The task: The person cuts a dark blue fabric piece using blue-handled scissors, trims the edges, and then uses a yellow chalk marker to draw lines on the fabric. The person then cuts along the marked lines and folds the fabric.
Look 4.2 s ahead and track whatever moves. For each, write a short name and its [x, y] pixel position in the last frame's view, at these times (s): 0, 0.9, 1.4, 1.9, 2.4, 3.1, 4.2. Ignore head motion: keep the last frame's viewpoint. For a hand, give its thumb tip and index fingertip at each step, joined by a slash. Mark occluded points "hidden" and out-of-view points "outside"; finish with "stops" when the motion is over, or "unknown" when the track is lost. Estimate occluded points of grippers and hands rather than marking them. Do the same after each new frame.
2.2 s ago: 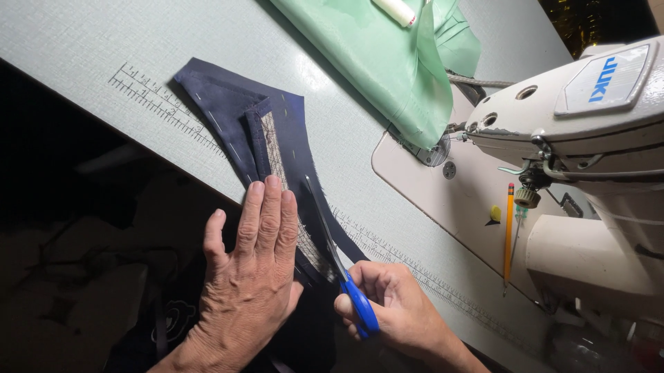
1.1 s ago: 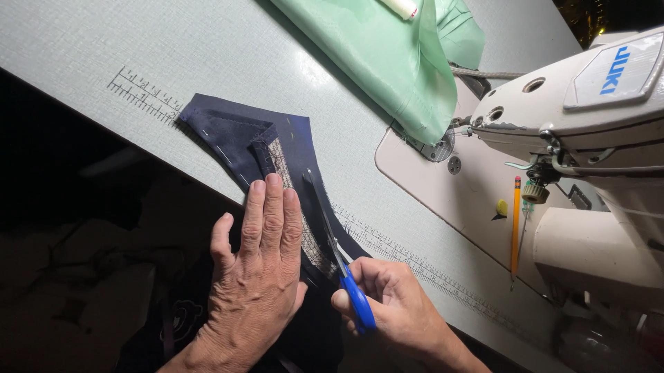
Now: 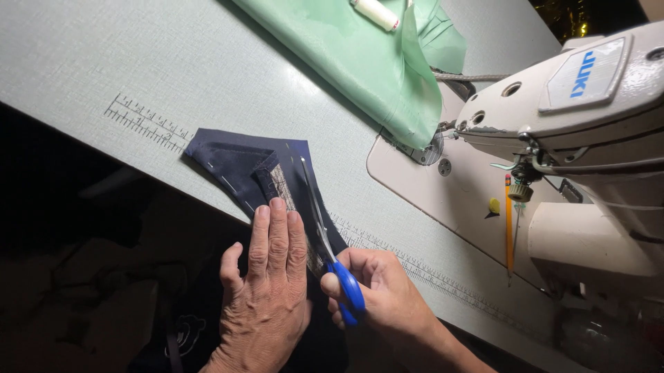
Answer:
blue-handled scissors: [331, 257] [321, 238] [321, 233] [455, 258] [479, 259] stops
dark blue fabric piece: [285, 199] [280, 190] [279, 190] [281, 207] [270, 198] [404, 343] [381, 289]
left hand: [296, 265]/[293, 212] [293, 254]/[291, 211] [296, 252]/[292, 210] [275, 274]/[282, 202] [276, 197]/[214, 138] outside [308, 239]/[332, 175]
right hand: [319, 281]/[337, 291] [307, 258]/[326, 272] [307, 249]/[327, 265] [439, 287]/[452, 275] [369, 308]/[393, 249] [390, 366]/[355, 349] outside

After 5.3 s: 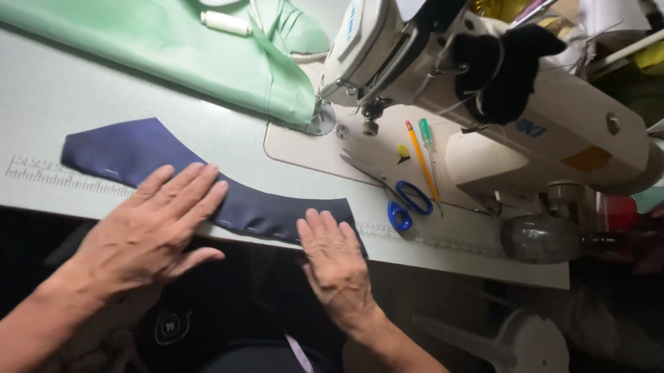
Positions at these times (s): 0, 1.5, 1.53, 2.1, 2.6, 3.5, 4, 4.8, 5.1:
dark blue fabric piece: [230, 202] [214, 162] [214, 162] [220, 184] [216, 212] [250, 221] [251, 222] [247, 232] [242, 237]
left hand: [217, 246]/[226, 187] [199, 209]/[159, 130] [194, 202]/[145, 125] [225, 229]/[219, 188] [226, 234]/[233, 254] [245, 226]/[260, 208] [255, 226]/[250, 211] [264, 241]/[244, 223] [259, 246]/[267, 230]
right hand: [304, 261]/[298, 224] [262, 260]/[290, 184] [262, 259]/[290, 183] [252, 248]/[265, 200] [253, 257]/[256, 235] [263, 246]/[286, 262] [281, 244]/[290, 233] [269, 265]/[272, 259] [267, 266]/[271, 269]

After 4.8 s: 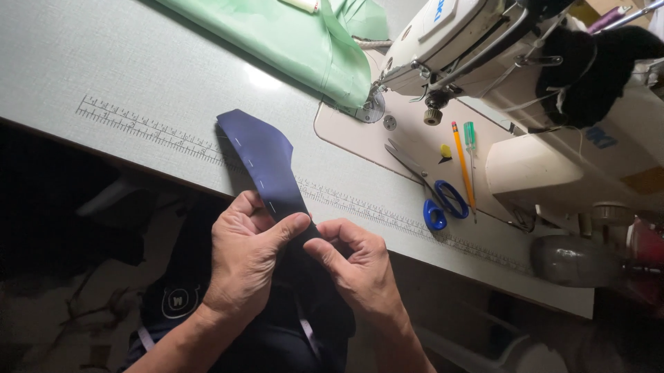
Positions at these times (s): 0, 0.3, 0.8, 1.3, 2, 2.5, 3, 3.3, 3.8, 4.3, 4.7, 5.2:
dark blue fabric piece: [290, 207] [285, 212] [280, 212] [281, 215] [277, 211] [272, 214] [274, 211] [272, 206] [306, 204] [303, 198] [281, 203] [234, 187]
left hand: [308, 219]/[288, 198] [302, 222]/[308, 210] [296, 212]/[289, 223] [298, 212]/[289, 230] [293, 206]/[284, 227] [296, 213]/[290, 232] [297, 209]/[302, 231] [303, 203]/[289, 229] [309, 256]/[264, 236] [297, 214]/[284, 227] [293, 234]/[286, 232] [238, 189]/[238, 193]
right hand: [308, 243]/[310, 239] [307, 244]/[310, 247] [313, 241]/[316, 254] [315, 245]/[316, 259] [315, 245]/[310, 257] [318, 256]/[322, 259] [323, 246]/[322, 266] [315, 238]/[319, 248] [313, 221]/[313, 240] [321, 190]/[314, 203] [292, 190]/[295, 210] [267, 196]/[266, 210]

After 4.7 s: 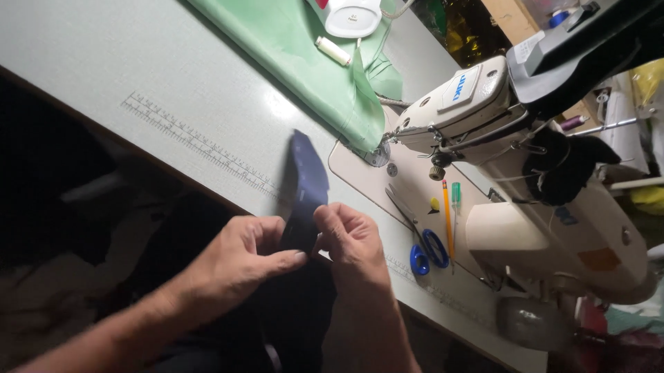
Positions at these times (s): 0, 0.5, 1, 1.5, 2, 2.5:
dark blue fabric piece: [301, 223] [267, 200] [250, 201] [253, 206] [260, 209] [262, 211]
left hand: [305, 253]/[298, 250] [270, 202]/[269, 206] [235, 178]/[232, 179] [235, 178]/[239, 178] [260, 198]/[249, 190] [280, 210]/[274, 202]
right hand: [316, 212]/[312, 231] [295, 214]/[290, 226] [293, 215]/[289, 227] [286, 230]/[283, 235] [289, 223]/[289, 231] [297, 224]/[299, 236]

